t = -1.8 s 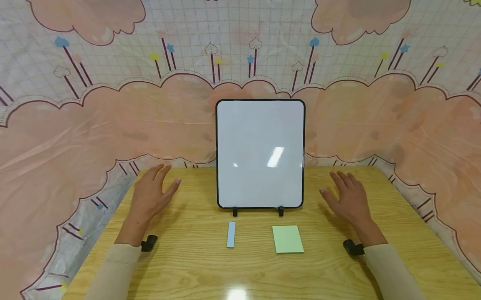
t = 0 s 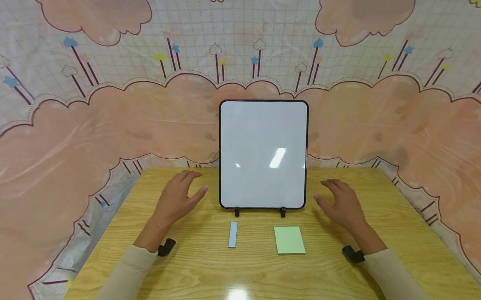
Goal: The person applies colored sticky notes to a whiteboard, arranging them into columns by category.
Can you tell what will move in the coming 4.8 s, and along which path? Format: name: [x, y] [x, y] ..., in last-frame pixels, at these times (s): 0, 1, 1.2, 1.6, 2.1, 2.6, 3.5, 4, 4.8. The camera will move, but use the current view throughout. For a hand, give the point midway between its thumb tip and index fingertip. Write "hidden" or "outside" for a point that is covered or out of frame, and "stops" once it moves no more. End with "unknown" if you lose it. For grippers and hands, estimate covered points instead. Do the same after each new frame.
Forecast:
left hand: [200, 181] [215, 190] [220, 193] [227, 198] [236, 205] [247, 214] [259, 224] [264, 228] [274, 238]
right hand: [313, 190] [306, 195] [304, 196] [301, 198] [299, 203] [295, 209] [286, 220] [283, 227] [282, 242]

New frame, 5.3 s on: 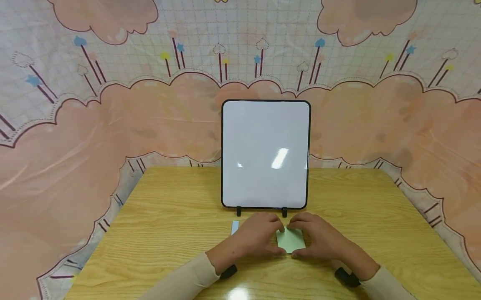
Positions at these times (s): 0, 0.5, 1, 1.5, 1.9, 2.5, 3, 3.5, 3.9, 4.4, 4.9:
light green square sticky note: [290, 240] [290, 240] [288, 236] [289, 235] [288, 233] [293, 231] [288, 231] [288, 230] [288, 228] stops
left hand: [279, 242] [279, 242] [277, 241] [278, 239] [279, 237] [285, 244] [283, 259] [280, 257] stops
right hand: [284, 242] [283, 240] [281, 238] [283, 238] [287, 239] [283, 232] [287, 234] [285, 231] [283, 232] [283, 231] [282, 228]

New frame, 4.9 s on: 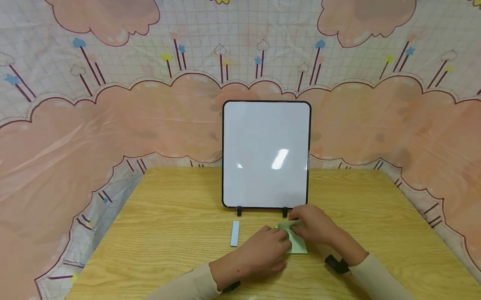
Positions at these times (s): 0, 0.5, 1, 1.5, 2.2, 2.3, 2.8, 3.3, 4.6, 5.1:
light green square sticky note: [289, 226] [288, 224] [288, 222] [288, 221] [287, 205] [287, 203] [285, 197] [285, 192] [286, 176] [285, 170]
right hand: [285, 228] [285, 224] [284, 221] [285, 219] [284, 208] [283, 206] [283, 201] [284, 196] [286, 178] [286, 171]

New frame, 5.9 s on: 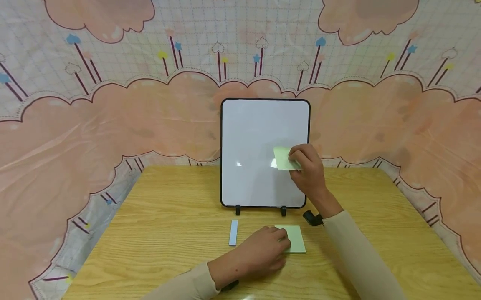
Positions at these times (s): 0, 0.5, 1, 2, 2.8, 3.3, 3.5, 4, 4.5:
light green square sticky note: [286, 158] [287, 152] [285, 147] [283, 140] stops
right hand: [287, 160] [288, 155] [286, 148] [284, 142] [285, 140] [283, 141] [282, 141] [282, 142] [276, 146]

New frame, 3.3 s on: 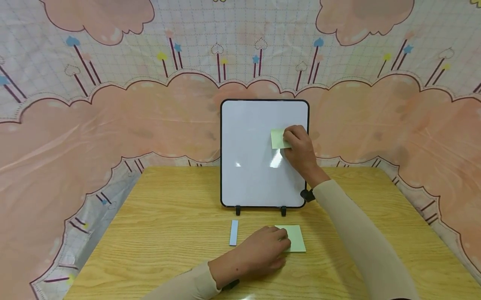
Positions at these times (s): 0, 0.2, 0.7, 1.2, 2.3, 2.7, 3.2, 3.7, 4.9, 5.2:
left hand: [281, 254] [281, 254] [282, 254] [282, 255] [282, 253] [283, 246] [280, 217] [278, 189] [284, 149] [283, 146]

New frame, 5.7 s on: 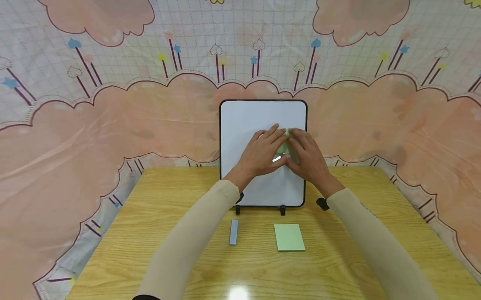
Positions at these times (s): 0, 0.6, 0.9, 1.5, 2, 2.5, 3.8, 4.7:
left hand: [283, 146] [281, 145] [281, 146] [278, 145] [275, 145] [272, 145] [268, 149] [269, 158]
right hand: [280, 147] [279, 147] [279, 146] [279, 146] [280, 146] [280, 147] [283, 151] [285, 158]

